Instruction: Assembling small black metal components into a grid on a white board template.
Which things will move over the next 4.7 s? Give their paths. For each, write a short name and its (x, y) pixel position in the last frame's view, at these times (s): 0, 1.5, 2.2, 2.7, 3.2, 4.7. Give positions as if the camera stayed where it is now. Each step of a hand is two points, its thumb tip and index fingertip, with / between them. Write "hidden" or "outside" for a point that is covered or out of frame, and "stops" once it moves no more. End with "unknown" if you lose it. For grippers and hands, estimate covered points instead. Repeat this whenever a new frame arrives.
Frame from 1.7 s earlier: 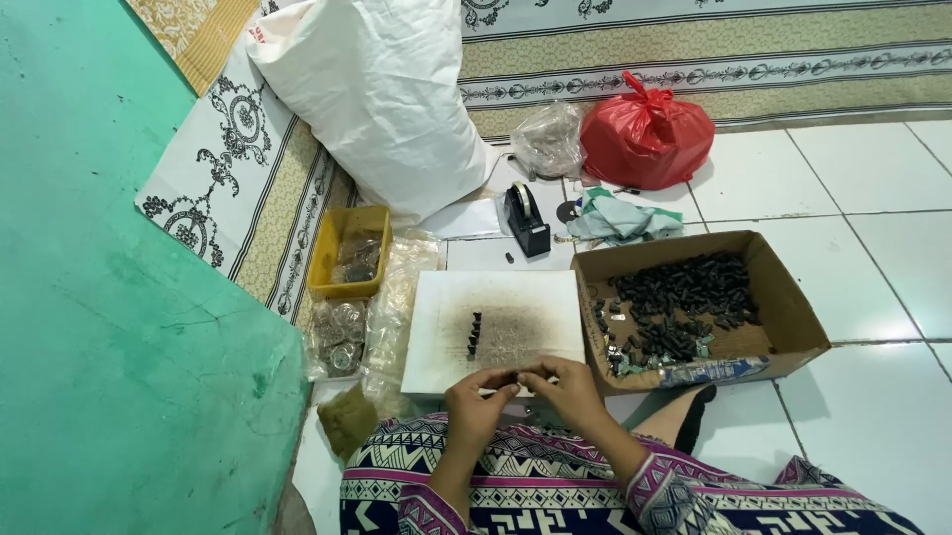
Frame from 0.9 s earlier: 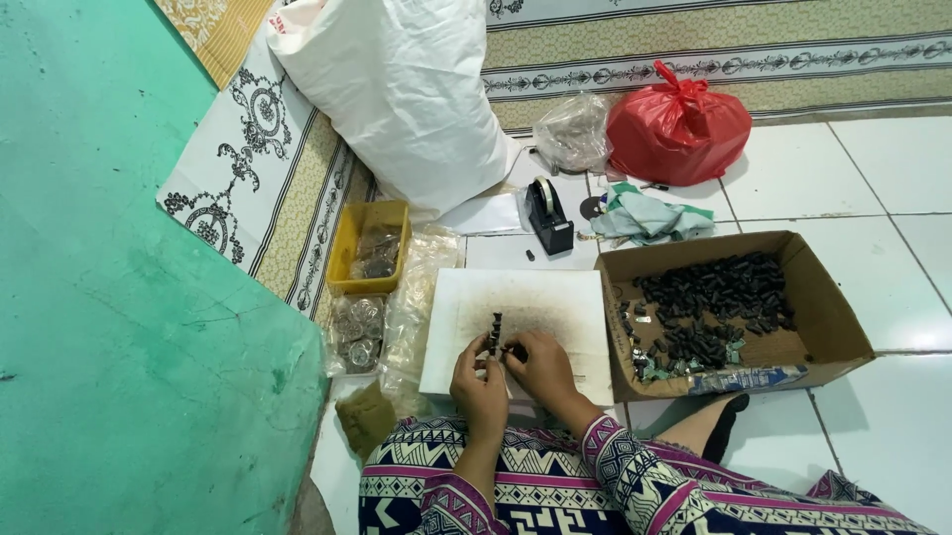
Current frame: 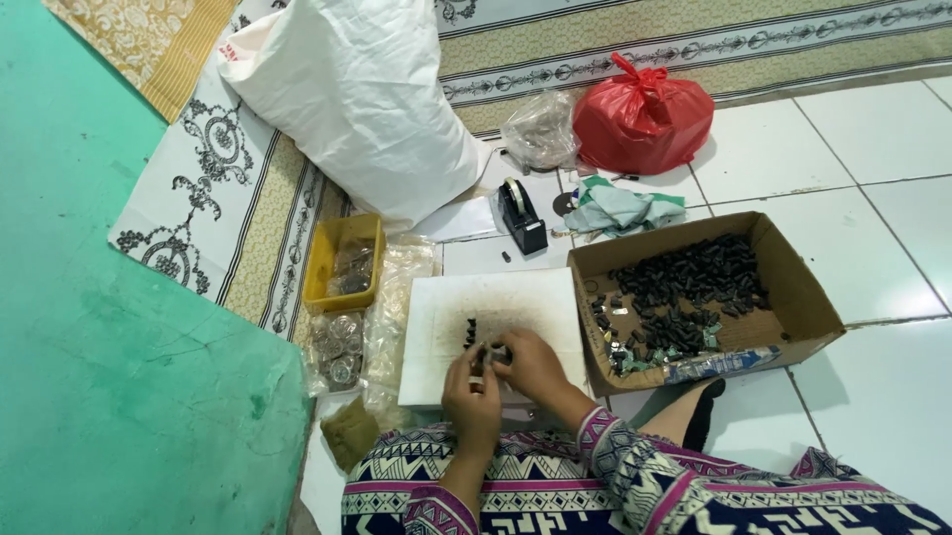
small black metal component: hidden (584, 357) (548, 400) (550, 394) (551, 404) (482, 342)
left hand: (489, 365)/(483, 348) (585, 360)/(586, 345) (548, 408)/(549, 396) (548, 405)/(547, 394) (548, 410)/(550, 400) (471, 339)/(474, 322)
right hand: (488, 364)/(494, 347) (588, 362)/(580, 351) (552, 397)/(550, 399) (558, 390)/(555, 388) (557, 406)/(555, 409) (488, 346)/(490, 341)

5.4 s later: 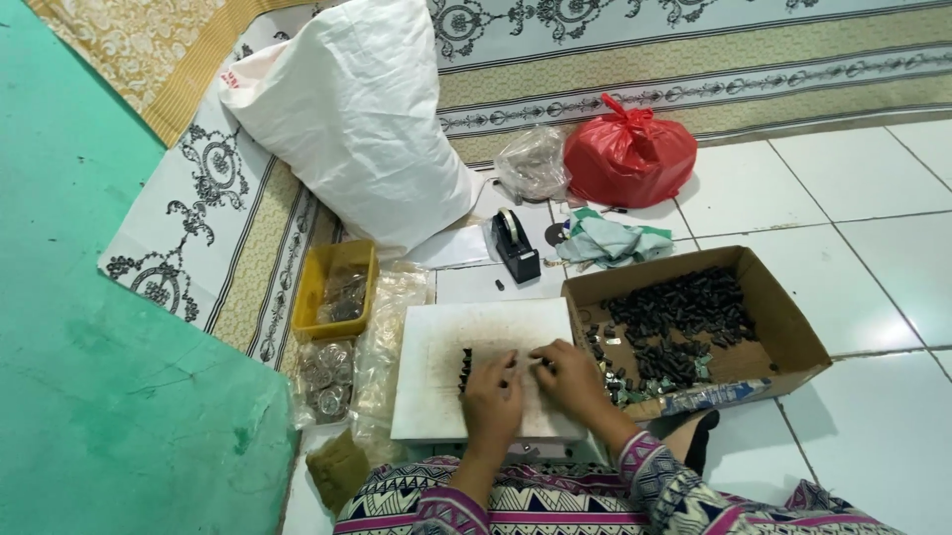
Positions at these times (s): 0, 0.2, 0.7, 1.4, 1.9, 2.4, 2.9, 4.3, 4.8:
small black metal component: hidden hidden hidden hidden (638, 363) (643, 360) (590, 394) (560, 419) (562, 419)
left hand: (517, 374)/(515, 354) (588, 387)/(591, 370) (630, 395)/(629, 391) (622, 395)/(619, 397) (630, 376)/(635, 348) (637, 370)/(632, 362) (590, 404)/(586, 391) (559, 426)/(561, 415) (559, 426)/(560, 416)
right hand: (535, 366)/(532, 356) (620, 351)/(616, 340) (647, 379)/(645, 370) (648, 382)/(641, 376) (640, 368)/(633, 363) (638, 356)/(635, 352) (603, 390)/(595, 392) (593, 397)/(588, 392) (570, 419)/(566, 420)

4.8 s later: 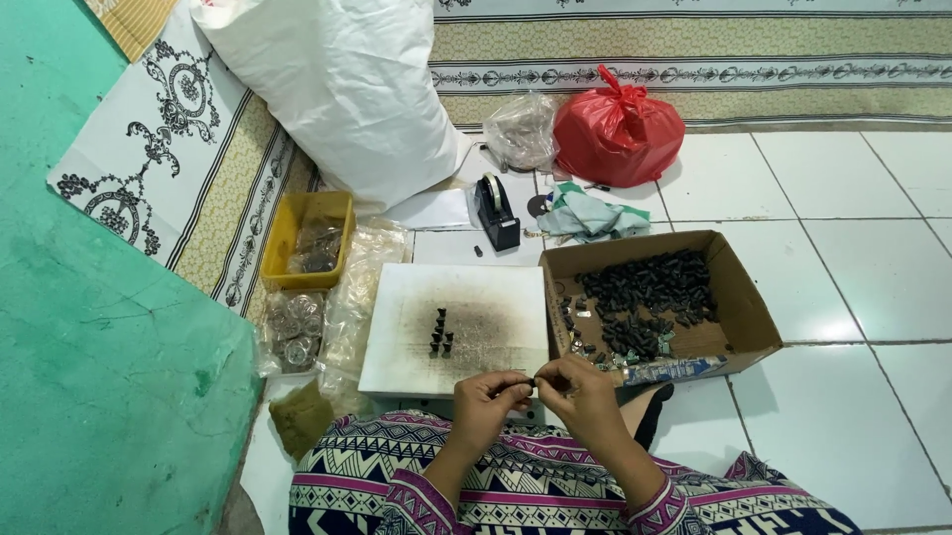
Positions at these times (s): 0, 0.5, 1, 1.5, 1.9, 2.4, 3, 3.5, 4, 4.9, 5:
small black metal component: (533, 382) (518, 363) (468, 329) (452, 319) (458, 322) (450, 331) stops
small black metal component: hidden hidden hidden hidden hidden hidden hidden hidden (634, 321) (536, 397) (536, 396)
left hand: (529, 389)/(531, 379) (513, 369)/(512, 358) (446, 320)/(451, 308) (436, 318)/(447, 302) (441, 319)/(449, 301) (560, 359)/(567, 348) (612, 349)/(627, 329) (604, 349)/(609, 338) (633, 335)/(625, 308) (539, 405)/(537, 394) (538, 406)/(535, 394)
right hand: (541, 382)/(537, 383) (521, 372)/(518, 358) (471, 330)/(472, 323) (462, 328)/(460, 320) (465, 331)/(462, 318) (624, 319)/(623, 307) (635, 347)/(644, 322) (639, 353)/(634, 339) (643, 328)/(641, 311) (539, 394)/(535, 395) (541, 394)/(537, 394)

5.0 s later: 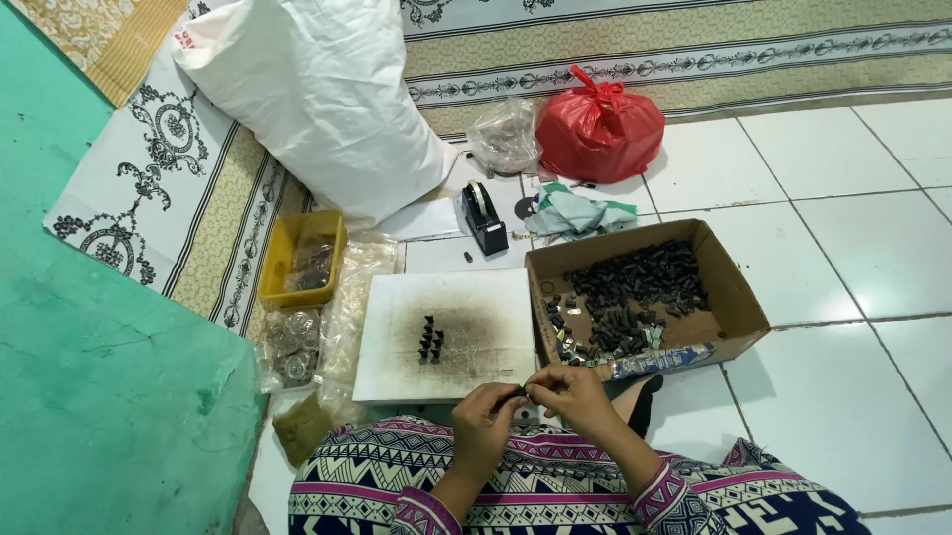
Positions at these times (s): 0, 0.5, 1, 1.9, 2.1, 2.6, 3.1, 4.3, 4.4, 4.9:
small black metal component: (522, 391) (516, 387) (522, 387) (513, 370) (499, 358) (446, 324) stops
left hand: (524, 400)/(520, 389) (516, 395)/(516, 384) (520, 395)/(521, 384) (507, 378)/(510, 361) (490, 368)/(496, 349) (433, 323)/(442, 309) (431, 321)/(433, 305) (600, 360)/(597, 345) (604, 356)/(596, 343) (594, 337)/(587, 322)
right hand: (528, 388)/(525, 390) (539, 378)/(534, 378) (529, 384)/(526, 385) (517, 380)/(514, 367) (505, 363)/(502, 357) (458, 326)/(456, 319) (455, 331)/(451, 322) (606, 348)/(609, 340) (614, 346)/(610, 341) (588, 329)/(592, 320)

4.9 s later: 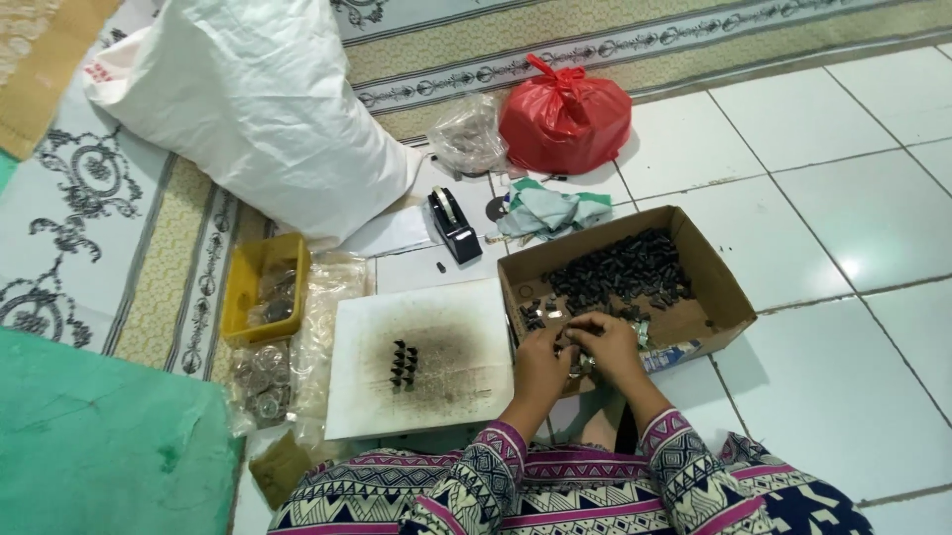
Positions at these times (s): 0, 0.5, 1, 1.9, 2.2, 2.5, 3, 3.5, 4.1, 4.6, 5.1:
small black metal component: (565, 336) (532, 359) (488, 409) (480, 420) (480, 413) (486, 413) (466, 381) (426, 342) (410, 340) stops
left hand: (568, 344)/(560, 328) (533, 370)/(528, 354) (489, 423)/(486, 406) (479, 428)/(480, 418) (480, 424)/(476, 394) (482, 428)/(480, 398) (461, 397)/(458, 370) (421, 354)/(416, 328) (394, 344)/(394, 322) (433, 360)/(437, 340) (557, 354)/(562, 348)
right hand: (564, 334)/(568, 323) (535, 361)/(537, 355) (489, 410)/(488, 412) (478, 428)/(483, 424) (486, 414)/(483, 412) (492, 413)/(491, 410) (477, 388)/(469, 385) (424, 348)/(427, 337) (423, 341)/(417, 334) (474, 330)/(463, 315) (604, 346)/(596, 333)

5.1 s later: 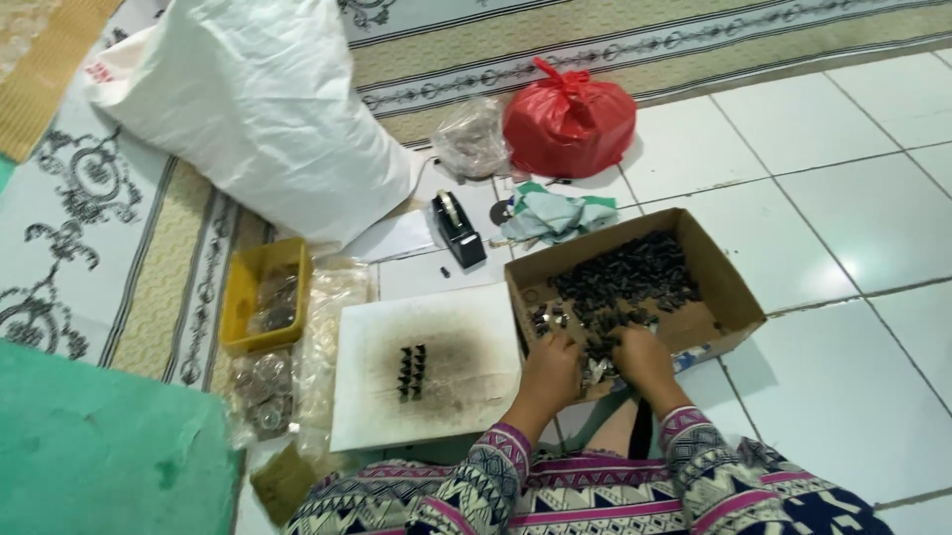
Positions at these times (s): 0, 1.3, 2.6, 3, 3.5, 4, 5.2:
small black metal component: hidden (592, 341) (473, 453) (469, 427) (450, 391) (435, 390) (428, 397)
left hand: (574, 360)/(579, 354) (586, 353)/(589, 342) (477, 470)/(476, 459) (460, 442)/(459, 422) (429, 414)/(422, 388) (425, 413)/(416, 387) (587, 358)/(594, 352)
right hand: (618, 351)/(609, 338) (597, 355)/(597, 334) (478, 472)/(468, 455) (472, 440)/(467, 420) (455, 400)/(452, 385) (443, 394)/(443, 382) (608, 352)/(603, 350)

